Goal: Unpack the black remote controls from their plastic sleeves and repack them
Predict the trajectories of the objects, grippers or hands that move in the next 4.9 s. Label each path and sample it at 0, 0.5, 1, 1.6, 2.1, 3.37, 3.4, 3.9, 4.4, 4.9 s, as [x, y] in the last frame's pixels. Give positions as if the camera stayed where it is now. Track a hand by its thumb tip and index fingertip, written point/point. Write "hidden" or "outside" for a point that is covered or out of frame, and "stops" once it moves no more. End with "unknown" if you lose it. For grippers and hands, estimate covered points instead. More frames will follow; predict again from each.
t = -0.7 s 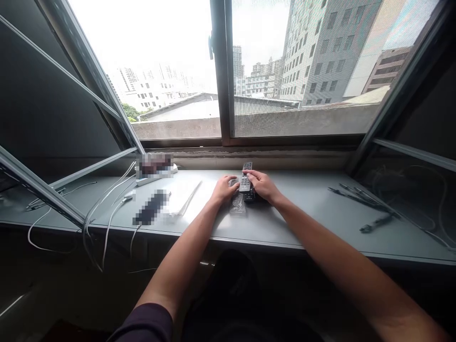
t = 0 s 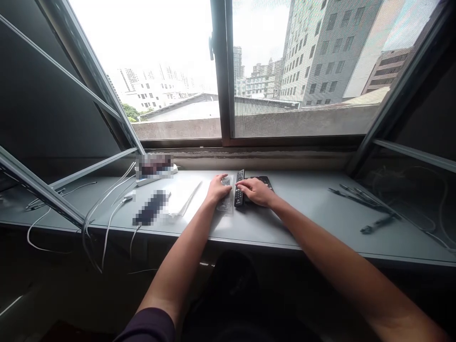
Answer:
black remote control: [239, 188] [237, 194] [237, 193] [238, 195] [239, 196] [236, 202] stops
black remote control: [225, 197] [225, 197] [224, 198] [226, 200] [226, 200] [238, 185] [238, 185] [238, 188] [239, 189] [242, 191]
clear plastic sleeve: [225, 200] [225, 201] [224, 202] [226, 204] [226, 204] [235, 182] stops
left hand: [230, 187]/[228, 175] [229, 186]/[230, 178] [237, 186]/[231, 180] [237, 186]/[235, 183] [237, 185]/[235, 183] [231, 169]/[229, 168] [228, 168]/[228, 168] [223, 164]/[231, 166] [223, 164]/[234, 168] [229, 167]/[238, 171]
right hand: [240, 187]/[234, 186] [236, 193]/[235, 189] [245, 185]/[250, 180] [242, 190]/[246, 182] [241, 191]/[245, 183] [238, 184]/[238, 191] [238, 185]/[238, 191] [236, 191]/[239, 194] [236, 190]/[237, 192] [238, 188]/[237, 190]

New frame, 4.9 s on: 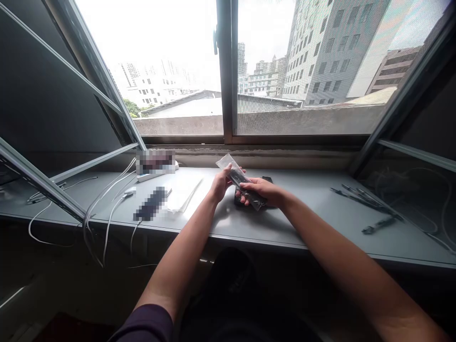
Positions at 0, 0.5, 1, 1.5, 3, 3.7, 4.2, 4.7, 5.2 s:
black remote control: [246, 188] [248, 190] [250, 191] [250, 190] [255, 199] [257, 186] [257, 185] [253, 191] [255, 186]
clear plastic sleeve: [238, 178] [237, 175] [234, 171] [228, 169] [226, 187] [226, 173] [223, 172] [227, 176] [217, 169]
left hand: [231, 164]/[240, 169] [234, 165]/[240, 172] [236, 167]/[239, 175] [235, 168]/[237, 173] [218, 172]/[221, 167] [228, 177]/[227, 171] [225, 169]/[225, 162] [223, 162]/[234, 163] [217, 171]/[208, 162]
right hand: [240, 185]/[238, 188] [240, 183]/[238, 184] [240, 185]/[238, 186] [240, 184]/[237, 185] [246, 199]/[237, 202] [245, 181]/[240, 183] [246, 179]/[242, 181] [244, 187]/[235, 190] [244, 182]/[237, 182]

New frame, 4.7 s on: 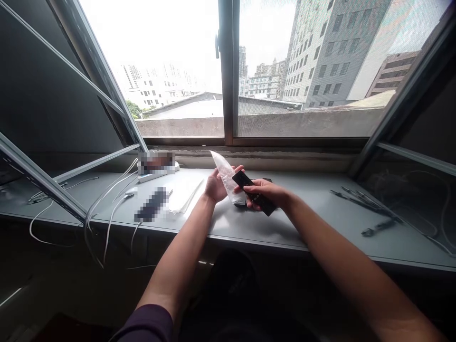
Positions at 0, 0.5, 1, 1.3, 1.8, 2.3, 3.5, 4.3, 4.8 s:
black remote control: [254, 193] [255, 188] [255, 188] [252, 190] [250, 179] [252, 177] [245, 176] [228, 192] [230, 194]
clear plastic sleeve: [228, 178] [218, 170] [182, 192] [185, 195] stops
left hand: [223, 163]/[234, 165] [218, 173]/[209, 163] [189, 182]/[184, 170] [228, 171]/[230, 169] [229, 164]/[233, 167] [232, 177]/[235, 180] [236, 174]/[240, 173] [228, 182]/[228, 172] [237, 189]/[245, 188]
right hand: [245, 188]/[236, 192] [244, 183]/[237, 184] [244, 183]/[238, 184] [242, 182]/[239, 187] [253, 172]/[243, 178] [249, 172]/[249, 177] [244, 182]/[246, 174] [243, 190]/[243, 185] [246, 186]/[249, 182]

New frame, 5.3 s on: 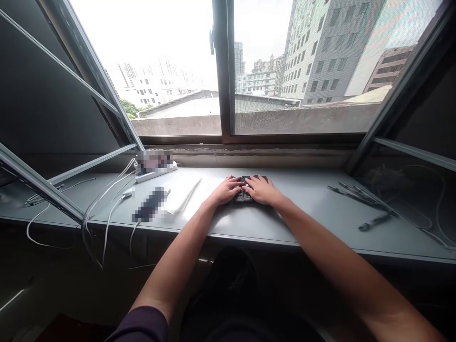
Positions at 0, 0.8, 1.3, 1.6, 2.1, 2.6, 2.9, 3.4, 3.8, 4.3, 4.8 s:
left hand: [240, 188]/[244, 184] [240, 188]/[244, 184] [240, 188]/[244, 183] [239, 185]/[243, 182] [227, 175]/[230, 175] [230, 176]/[233, 177] [229, 174]/[233, 178] [212, 176]/[205, 174] [210, 177]/[201, 179] [211, 180]/[202, 180] [211, 180]/[198, 180]
right hand: [244, 187]/[246, 179] [242, 187]/[248, 178] [242, 187]/[247, 178] [242, 186]/[246, 179] [258, 173]/[266, 174] [258, 174]/[267, 177] stops

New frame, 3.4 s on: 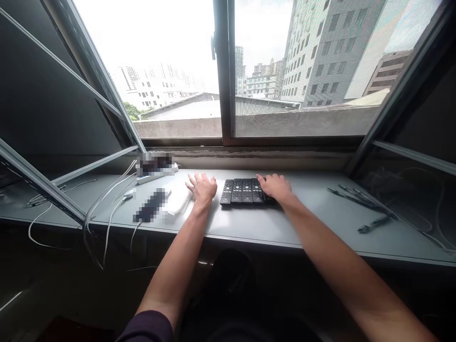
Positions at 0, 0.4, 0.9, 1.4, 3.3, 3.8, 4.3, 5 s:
left hand: [212, 178]/[205, 175] [211, 179]/[202, 181] [212, 181]/[203, 182] [211, 182]/[199, 182] [219, 176]/[212, 175] [217, 177]/[205, 176] [213, 183]/[204, 187] [208, 184]/[200, 186]

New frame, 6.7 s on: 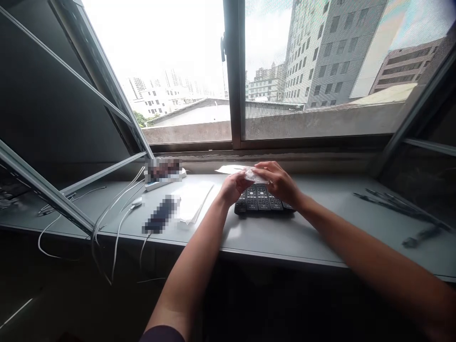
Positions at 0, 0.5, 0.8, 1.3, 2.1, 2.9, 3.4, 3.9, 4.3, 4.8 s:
clear plastic sleeve: [242, 173] [236, 172] [238, 173] [241, 175] [241, 176] [234, 176] stops
black remote control: [286, 206] hidden hidden hidden hidden [287, 199] [291, 193] [286, 178] [280, 182] [283, 176]
left hand: [244, 170]/[247, 169] [236, 171]/[237, 169] [239, 174]/[242, 171] [233, 170]/[240, 168] [225, 171]/[235, 168] [226, 168]/[229, 168] [230, 168]/[231, 169] [229, 169]/[231, 170] [229, 169]/[231, 169] [232, 169]/[234, 171]
right hand: [263, 177]/[250, 169] [262, 185]/[250, 177] [259, 188]/[254, 178] [257, 191]/[254, 188] [255, 194]/[248, 187] [278, 184]/[283, 176] [279, 191]/[283, 180] [286, 166]/[276, 174] [277, 173]/[271, 174] [284, 169]/[279, 170]

